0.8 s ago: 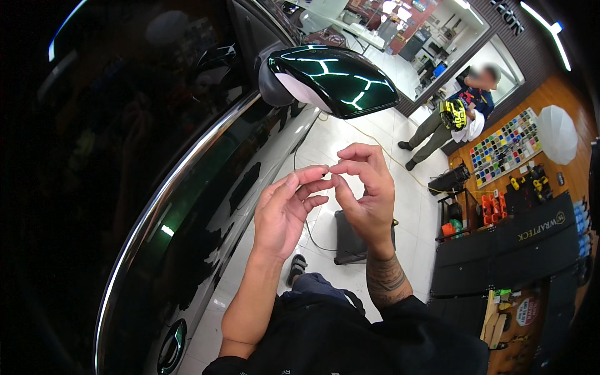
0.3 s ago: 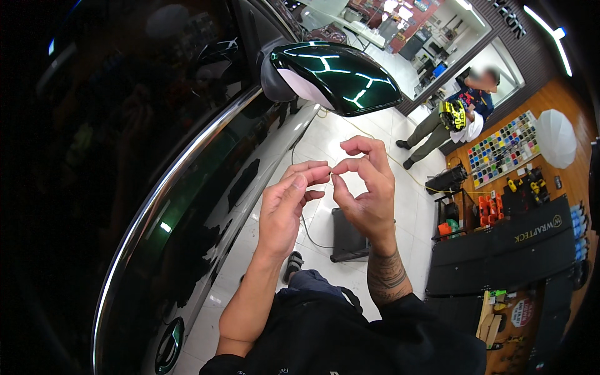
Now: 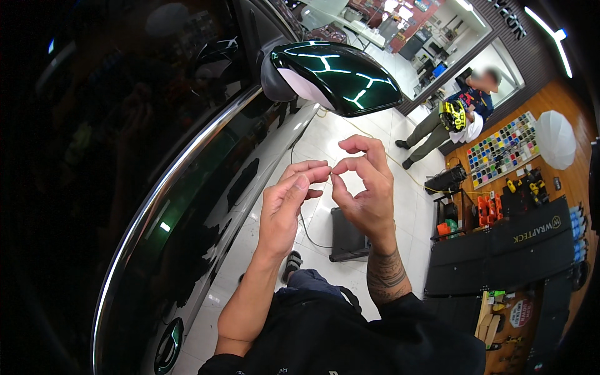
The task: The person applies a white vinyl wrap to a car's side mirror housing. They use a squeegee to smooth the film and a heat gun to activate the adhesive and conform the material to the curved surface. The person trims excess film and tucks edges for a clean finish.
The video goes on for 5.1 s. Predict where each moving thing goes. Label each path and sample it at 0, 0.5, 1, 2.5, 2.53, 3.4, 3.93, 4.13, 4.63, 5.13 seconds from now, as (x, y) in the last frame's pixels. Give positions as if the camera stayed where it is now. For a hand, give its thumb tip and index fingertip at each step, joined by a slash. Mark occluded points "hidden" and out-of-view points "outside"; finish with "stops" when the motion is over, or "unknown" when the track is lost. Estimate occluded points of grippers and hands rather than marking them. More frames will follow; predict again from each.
small dark vinyl strip: (331, 172) (331, 171) (341, 166) (345, 121) (346, 121) (355, 112) (351, 105) (350, 102) (339, 80) (336, 71)
left hand: (303, 177)/(329, 172) (303, 175)/(329, 173) (300, 163)/(319, 160) (344, 124)/(336, 118) (344, 123)/(336, 118) (359, 115)/(347, 110) (356, 107)/(342, 105) (352, 104)/(340, 100) (343, 80)/(331, 78) (340, 72)/(327, 70)
right hand: (337, 179)/(339, 171) (336, 178)/(339, 171) (343, 171)/(347, 165) (353, 128)/(354, 128) (354, 128)/(354, 128) (362, 119)/(365, 121) (363, 114)/(376, 102) (359, 108)/(374, 94) (352, 85)/(362, 68) (357, 70)/(358, 61)

